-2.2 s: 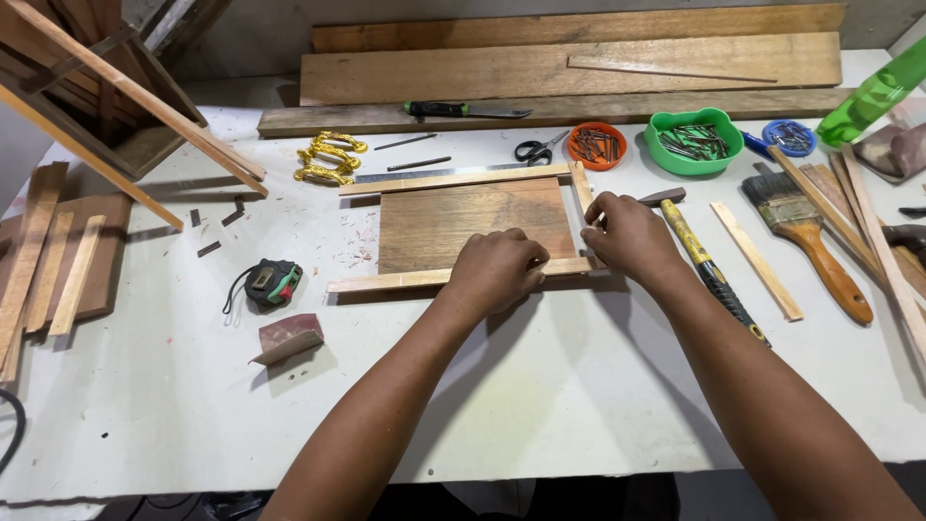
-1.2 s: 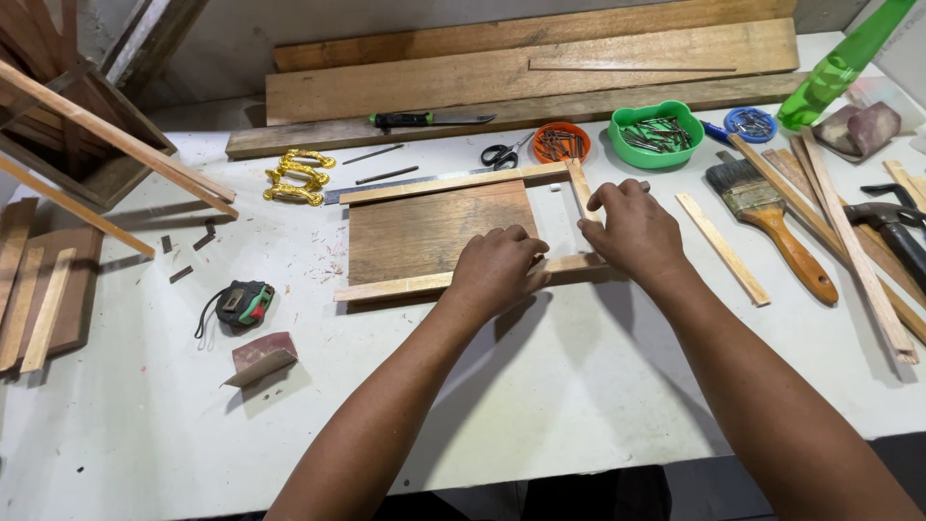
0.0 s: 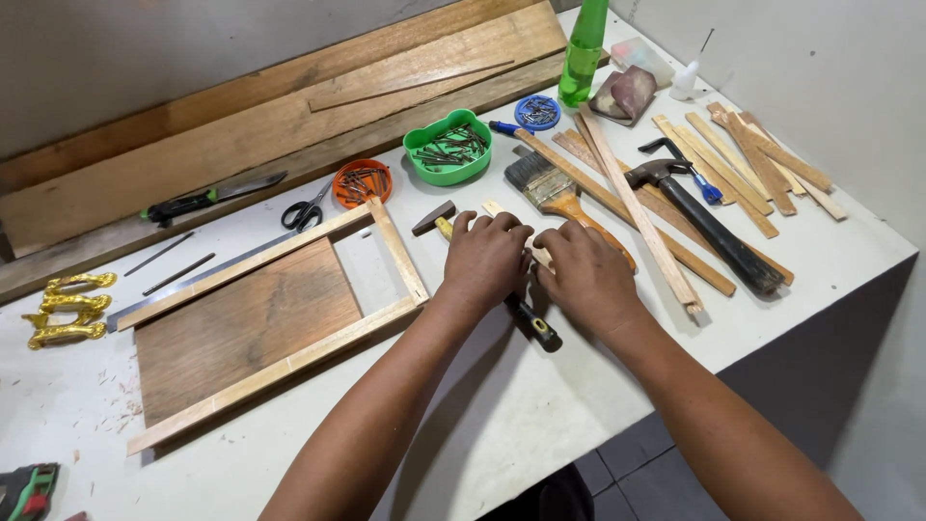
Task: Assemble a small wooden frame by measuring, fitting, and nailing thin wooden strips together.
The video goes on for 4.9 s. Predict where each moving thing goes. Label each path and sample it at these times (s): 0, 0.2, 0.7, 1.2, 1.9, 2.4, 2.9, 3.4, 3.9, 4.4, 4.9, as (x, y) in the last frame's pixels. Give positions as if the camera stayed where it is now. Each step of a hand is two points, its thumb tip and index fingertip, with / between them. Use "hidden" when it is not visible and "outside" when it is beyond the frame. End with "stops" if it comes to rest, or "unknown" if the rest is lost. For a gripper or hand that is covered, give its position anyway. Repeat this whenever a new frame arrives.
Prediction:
short pale wooden strip: (528, 243) (535, 238) (527, 229) (419, 248) (180, 346) (97, 387) (88, 391) (79, 399) (147, 383) (146, 379) (92, 399)
left hand: (521, 258)/(527, 233) (529, 251)/(531, 240) (523, 243)/(528, 222) (442, 260)/(441, 235) (252, 330)/(256, 308) (175, 361)/(187, 342) (166, 367)/(177, 341) (157, 359)/(159, 328) (174, 317)/(161, 309) (177, 313)/(170, 307) (174, 369)/(148, 384)
right hand: (539, 271)/(543, 244) (549, 265)/(551, 248) (535, 260)/(539, 235) (451, 273)/(458, 254) (258, 347)/(271, 327) (182, 380)/(181, 348) (173, 384)/(176, 353) (161, 377)/(181, 355) (203, 302)/(205, 282) (204, 298)/(206, 281) (208, 376)/(201, 355)

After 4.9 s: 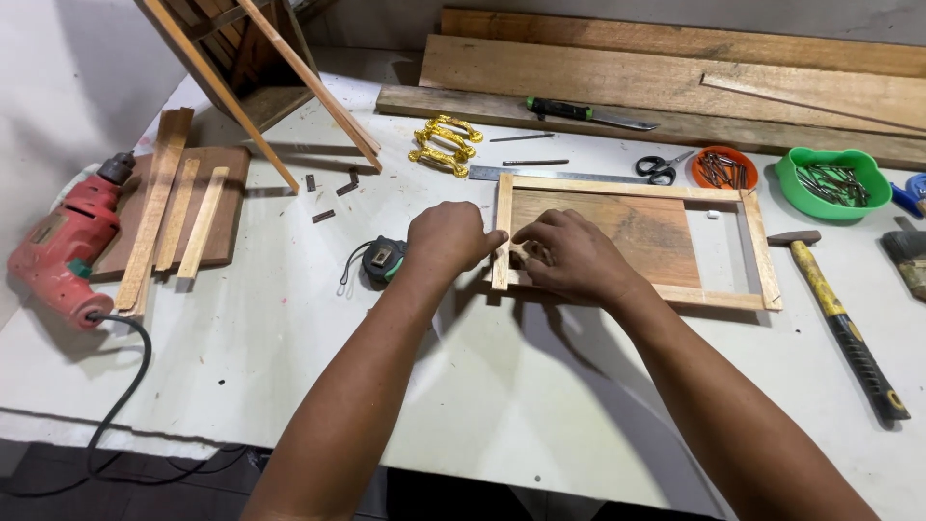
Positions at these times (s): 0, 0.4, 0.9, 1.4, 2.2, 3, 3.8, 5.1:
left hand: (504, 242)/(468, 241) (500, 273)/(474, 266) (500, 274)/(485, 265) (498, 270)/(489, 260) (506, 260)/(487, 239) (514, 219)/(500, 194) (515, 220)/(503, 188) (510, 225)/(500, 189)
right hand: (529, 263)/(522, 242) (524, 280)/(529, 269) (532, 284)/(538, 274) (529, 284)/(530, 271) (524, 280)/(523, 269) (523, 192)/(522, 179) (522, 194)/(522, 182) (520, 192)/(516, 184)

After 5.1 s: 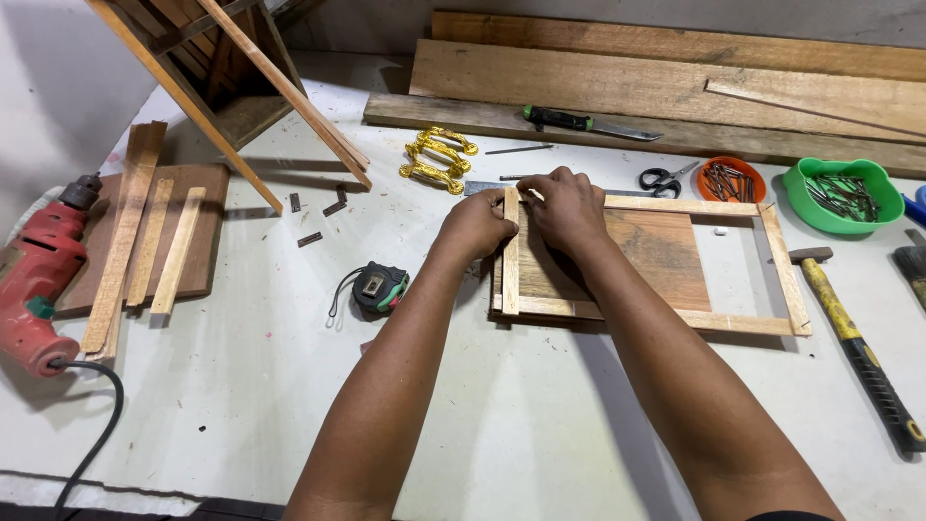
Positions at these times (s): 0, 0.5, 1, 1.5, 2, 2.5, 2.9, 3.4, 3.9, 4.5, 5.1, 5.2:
left hand: (515, 231)/(504, 192) (514, 230)/(506, 195) (514, 218)/(488, 183) (512, 327)/(506, 269) (506, 317)/(497, 282) (507, 308)/(499, 286) (507, 306)/(499, 285) (510, 310)/(499, 288) (510, 205)/(509, 177) (516, 208)/(516, 187) stops
right hand: (525, 196)/(521, 187) (523, 197)/(520, 188) (522, 211)/(526, 191) (523, 282)/(523, 266) (523, 301)/(529, 281) (520, 299)/(528, 283) (519, 300)/(528, 283) (519, 301)/(528, 287) (517, 316)/(514, 290) stops

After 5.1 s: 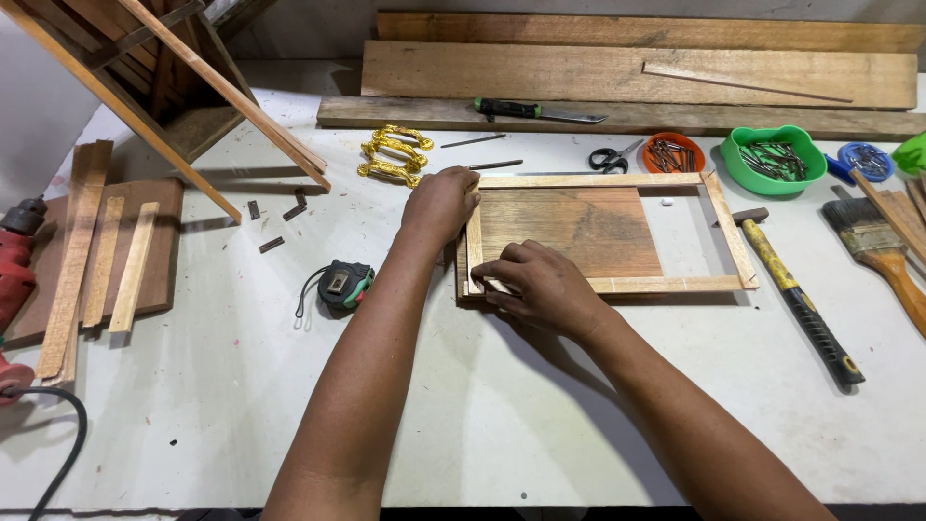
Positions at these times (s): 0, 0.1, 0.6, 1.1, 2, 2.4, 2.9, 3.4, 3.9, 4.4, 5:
left hand: (479, 196)/(476, 177) (479, 197)/(476, 179) (478, 197)/(473, 176) (482, 198)/(472, 173) (480, 189)/(475, 164) (485, 226)/(478, 199) (478, 293)/(471, 274) stops
right hand: (484, 299)/(479, 273) (485, 296)/(477, 272) (488, 298)/(486, 283) (492, 295)/(491, 276) (493, 295)/(494, 275) (492, 293)/(496, 271) (499, 291)/(500, 273) (495, 292)/(502, 278) (492, 288)/(496, 272) stops

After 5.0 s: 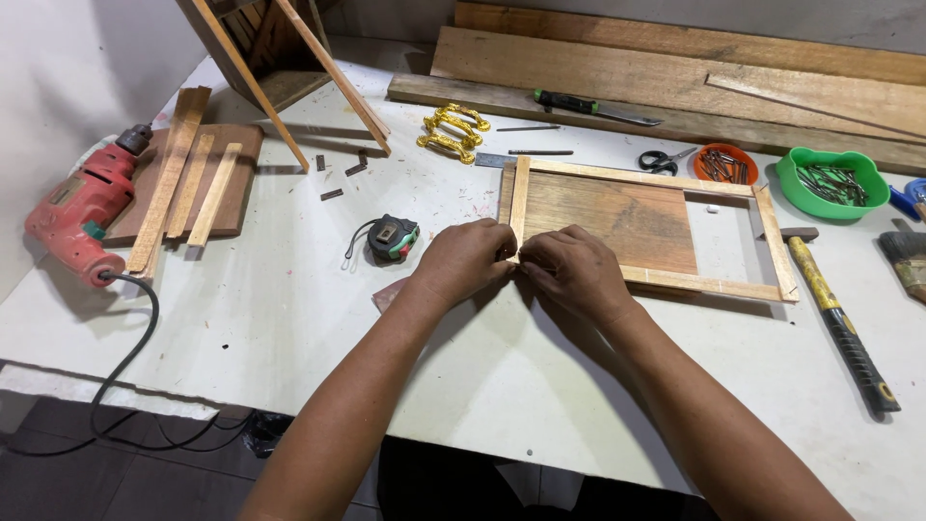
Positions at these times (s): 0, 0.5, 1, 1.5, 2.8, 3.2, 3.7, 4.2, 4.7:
knife with green and black handle: (596, 109) (596, 109) (596, 109) (596, 109) (596, 129) (567, 162) (494, 243) (478, 287) (490, 302)
left hand: (512, 268)/(505, 254) (511, 277)/(514, 242) (611, 254)/(612, 237) (651, 201)/(650, 186) (596, 132)/(601, 132) (569, 167)/(570, 160) (483, 252)/(481, 247) (475, 281)/(468, 277) (496, 287)/(486, 266)
right hand: (525, 268)/(530, 254) (536, 265)/(543, 253) (622, 263)/(630, 243) (659, 209)/(668, 191) (634, 137)/(635, 137) (606, 166)/(607, 159) (530, 259)/(529, 228) (515, 270)/(506, 249) (513, 265)/(506, 246)

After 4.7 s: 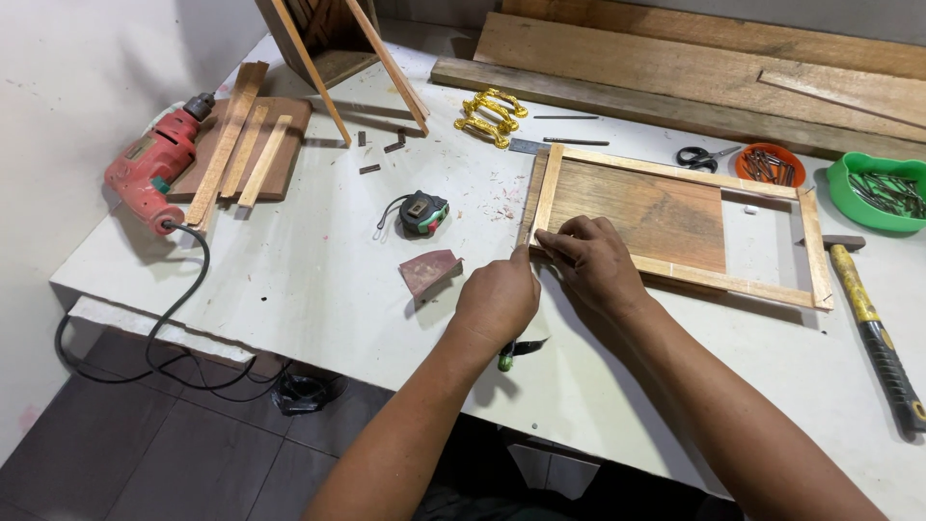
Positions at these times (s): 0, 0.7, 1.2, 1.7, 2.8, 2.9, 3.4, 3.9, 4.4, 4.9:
left hand: (525, 276)/(516, 255) (523, 271)/(518, 240) stops

